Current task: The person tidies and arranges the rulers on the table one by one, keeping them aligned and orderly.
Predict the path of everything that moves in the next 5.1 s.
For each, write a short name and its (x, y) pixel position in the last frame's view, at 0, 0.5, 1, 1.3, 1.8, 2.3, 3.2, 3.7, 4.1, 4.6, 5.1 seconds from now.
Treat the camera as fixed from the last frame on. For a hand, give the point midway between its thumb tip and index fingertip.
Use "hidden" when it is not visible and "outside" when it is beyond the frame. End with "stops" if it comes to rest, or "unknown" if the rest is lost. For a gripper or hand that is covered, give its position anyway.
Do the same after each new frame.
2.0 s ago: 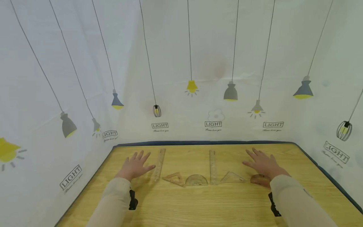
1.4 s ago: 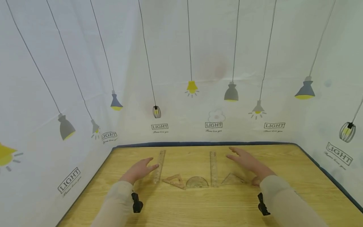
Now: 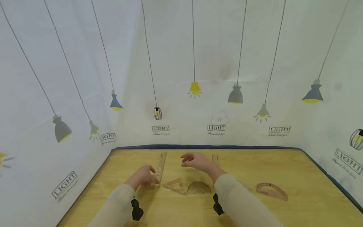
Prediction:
amber-tinted straight ruler: (161, 169) (161, 169) (161, 169) (161, 169) (161, 169) (161, 169) (162, 169) (162, 172) (159, 173) (154, 173) (149, 177)
left hand: (158, 174) (160, 176) (160, 177) (160, 177) (160, 177) (160, 178) (160, 178) (158, 178) (155, 178) (151, 178) (146, 183)
right hand: (181, 158) (173, 158) (171, 159) (170, 158) (168, 156) (165, 156) (168, 154) (167, 155) (162, 159) (157, 167) (153, 174)

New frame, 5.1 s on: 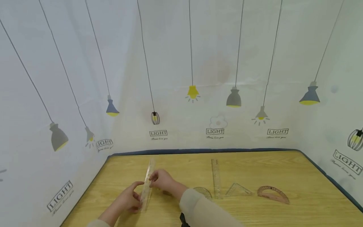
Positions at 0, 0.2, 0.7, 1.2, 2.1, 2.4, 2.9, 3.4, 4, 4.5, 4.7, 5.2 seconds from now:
left hand: (145, 190) (144, 192) (143, 194) (144, 193) (163, 182) (172, 180) (185, 179) (201, 180) (213, 183) (218, 187) stops
right hand: (152, 180) (151, 182) (151, 186) (151, 183) (172, 177) (179, 176) (192, 174) (202, 172) (211, 166) (214, 161) stops

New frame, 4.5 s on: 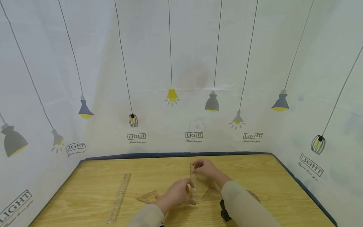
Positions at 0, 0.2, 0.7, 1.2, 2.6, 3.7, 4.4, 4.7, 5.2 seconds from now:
clear straight ruler: (193, 180) (193, 180) (193, 180) (193, 180) (182, 181) (159, 182) (141, 183) (136, 186) (132, 189)
left hand: (195, 191) (195, 194) (194, 193) (194, 193) (179, 188) (156, 191) (140, 191) (135, 193) (131, 194)
right hand: (192, 165) (192, 164) (192, 165) (193, 165) (184, 158) (163, 164) (147, 175) (143, 177) (139, 178)

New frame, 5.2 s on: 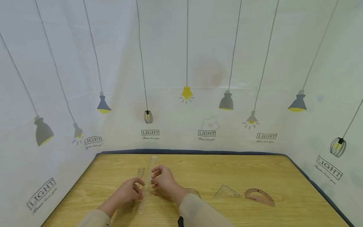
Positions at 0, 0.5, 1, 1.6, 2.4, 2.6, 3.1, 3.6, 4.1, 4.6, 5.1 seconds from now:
clear straight ruler: (148, 183) (143, 184) (142, 185) (145, 187) (145, 188) (146, 188) (156, 191) stops
left hand: (146, 188) (143, 189) (143, 191) (144, 191) (144, 191) (144, 191) (147, 184) (154, 183) (161, 185) (165, 188) (165, 189)
right hand: (153, 173) (151, 175) (151, 176) (151, 178) (151, 179) (150, 179) (154, 177) (163, 178) (169, 183) (171, 187) (171, 187)

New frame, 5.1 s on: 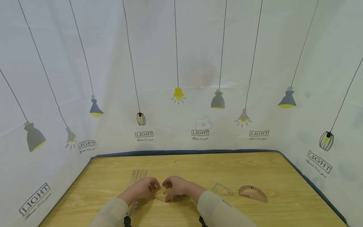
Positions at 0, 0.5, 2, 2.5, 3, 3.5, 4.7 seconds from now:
amber-tinted triangle ruler: (161, 194) (161, 194) (159, 192) (157, 200) (155, 205) stops
left hand: (159, 189) (159, 188) (156, 187) (153, 194) (151, 197) stops
right hand: (165, 188) (166, 188) (163, 186) (162, 195) (162, 196) stops

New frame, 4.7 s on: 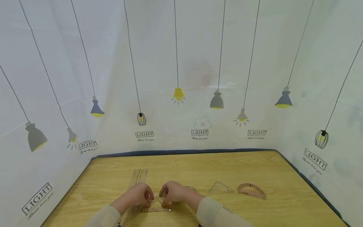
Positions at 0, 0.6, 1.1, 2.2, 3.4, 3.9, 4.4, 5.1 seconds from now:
left hand: (153, 198) (157, 194) (172, 190) (202, 187) (215, 185) stops
right hand: (163, 197) (166, 192) (176, 189) (209, 181) (221, 182) stops

